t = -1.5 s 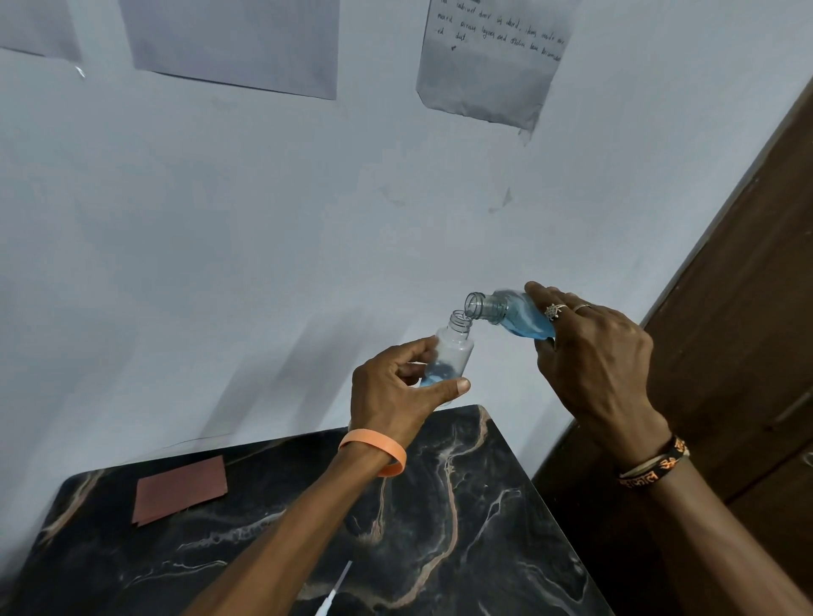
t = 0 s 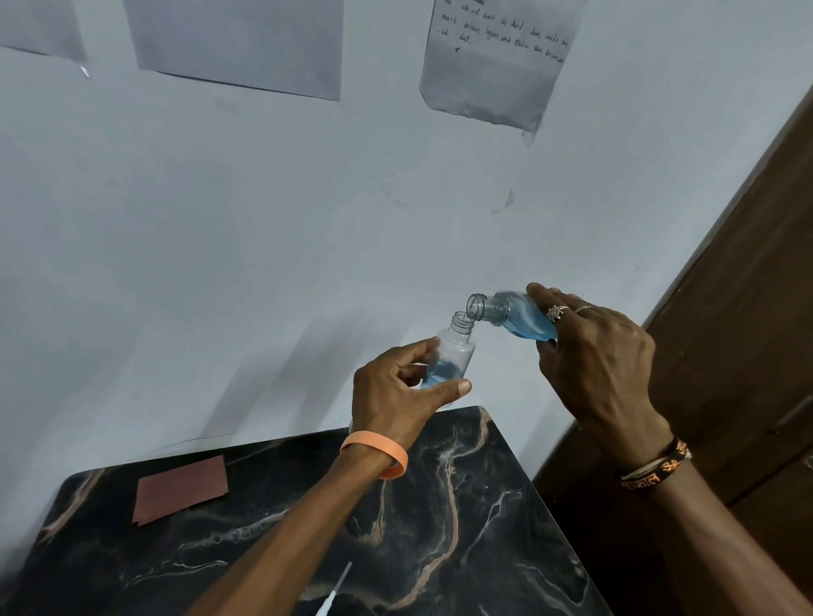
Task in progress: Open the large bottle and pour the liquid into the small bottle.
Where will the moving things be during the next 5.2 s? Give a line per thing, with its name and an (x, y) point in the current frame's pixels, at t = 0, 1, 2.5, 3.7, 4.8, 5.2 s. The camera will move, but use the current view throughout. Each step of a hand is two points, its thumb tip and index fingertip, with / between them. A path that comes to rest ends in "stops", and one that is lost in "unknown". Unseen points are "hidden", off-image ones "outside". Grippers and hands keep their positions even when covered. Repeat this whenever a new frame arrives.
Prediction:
left hand: (468, 383)/(435, 339) (470, 384)/(440, 339) (468, 384)/(440, 341) (471, 385)/(443, 340) (477, 387)/(454, 343) (477, 388)/(455, 347)

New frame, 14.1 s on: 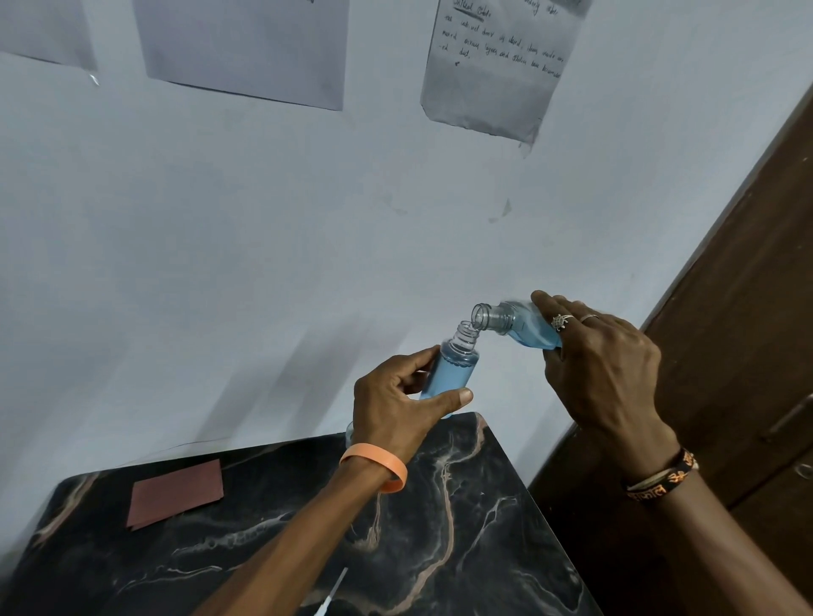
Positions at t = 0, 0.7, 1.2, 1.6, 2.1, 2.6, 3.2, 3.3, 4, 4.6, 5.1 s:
large blue mouthwash bottle: (532, 326) (533, 327) (533, 328) (533, 330) (531, 348) (437, 488) (377, 526) (372, 523) (361, 527) (411, 522) (502, 570)
small clear bottle: (453, 365) (454, 366) (454, 366) (453, 368) (450, 378) (392, 470) (341, 512) (336, 511) (329, 530) stops
left hand: (471, 389)/(447, 346) (473, 391)/(447, 347) (472, 392)/(446, 348) (472, 392)/(446, 349) (468, 405)/(440, 357) (405, 495)/(388, 457) (355, 538)/(341, 503) (351, 536)/(337, 503) (338, 553)/(328, 517) (388, 538)/(404, 501) (476, 581)/(500, 542)
right hand: (562, 347)/(549, 296) (562, 349)/(549, 297) (561, 349)/(548, 299) (560, 354)/(549, 300) (547, 369)/(542, 318) (423, 495)/(434, 479) (366, 545)/(378, 521) (359, 544)/(373, 518) (349, 549)/(361, 530) (398, 538)/(409, 520) (490, 584)/(504, 573)

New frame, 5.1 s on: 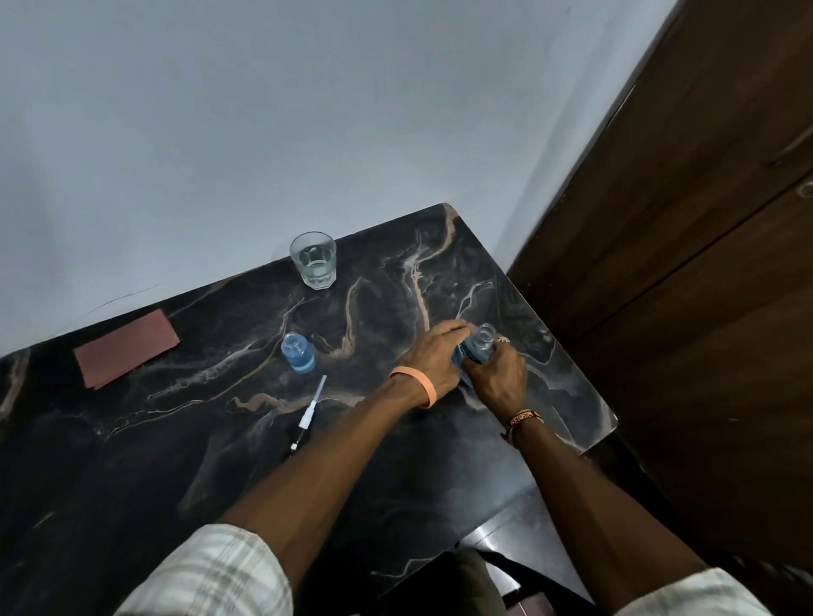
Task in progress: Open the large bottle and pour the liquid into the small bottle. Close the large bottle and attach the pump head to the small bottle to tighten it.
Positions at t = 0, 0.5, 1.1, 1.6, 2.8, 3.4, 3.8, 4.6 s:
large blue mouthwash bottle: (474, 348) (474, 357) (474, 357) (474, 357) (480, 367) (479, 373) stops
translucent white bottle cap: (357, 452) (357, 452) (366, 445) (491, 314) (484, 332) stops
left hand: (448, 362)/(470, 324) (383, 375)/(402, 337) (369, 460)/(372, 439) (481, 324)/(496, 300) (506, 343)/(498, 317) (501, 343)/(501, 313) (499, 339)/(504, 325) (500, 338)/(505, 326)
right hand: (464, 360)/(477, 349) (469, 364)/(522, 344) (378, 454)/(364, 438) (504, 326)/(506, 296) (477, 346)/(474, 347) (479, 349)/(475, 349) (472, 350)/(476, 348) (473, 352)/(473, 347)

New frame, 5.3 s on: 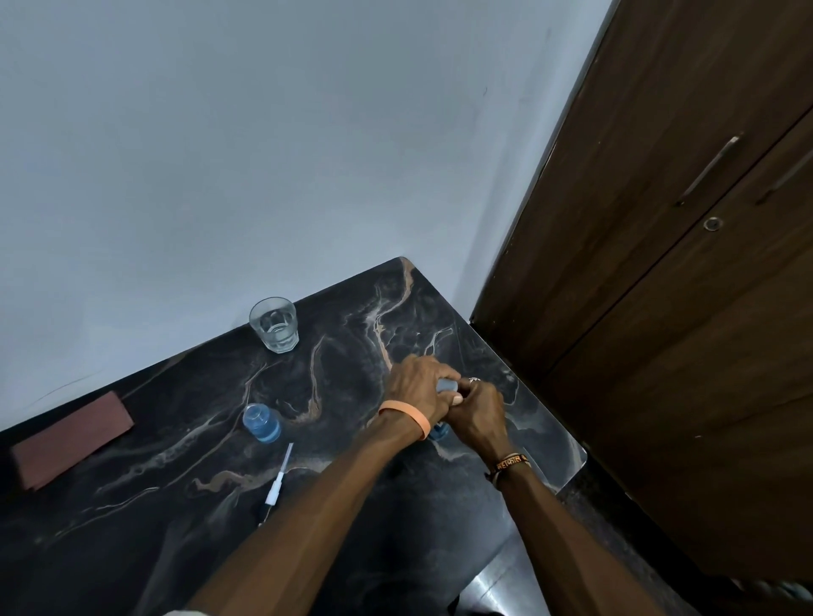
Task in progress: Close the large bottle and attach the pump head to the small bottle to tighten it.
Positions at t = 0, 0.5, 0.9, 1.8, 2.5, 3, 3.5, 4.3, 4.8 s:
large blue mouthwash bottle: (440, 428) (428, 417) (429, 409) stops
black pump head with white tube: (273, 495) (273, 495) (273, 495) (271, 487) (217, 444) (230, 422) (241, 401) (250, 387) (253, 401)
left hand: (459, 393)/(458, 375) (412, 419)/(416, 389) (262, 532)/(249, 512) (268, 515)/(258, 500) (210, 449)/(206, 430) (215, 390)/(225, 377) (236, 381)/(246, 367) (246, 402)/(254, 377) (267, 414)/(244, 386)
right hand: (434, 403)/(437, 392) (417, 421)/(451, 375) (349, 518)/(349, 490) (286, 516)/(267, 487) (222, 463)/(209, 434) (226, 431)/(216, 413) (249, 423)/(244, 410) (254, 441)/(262, 412) (256, 410)/(252, 412)

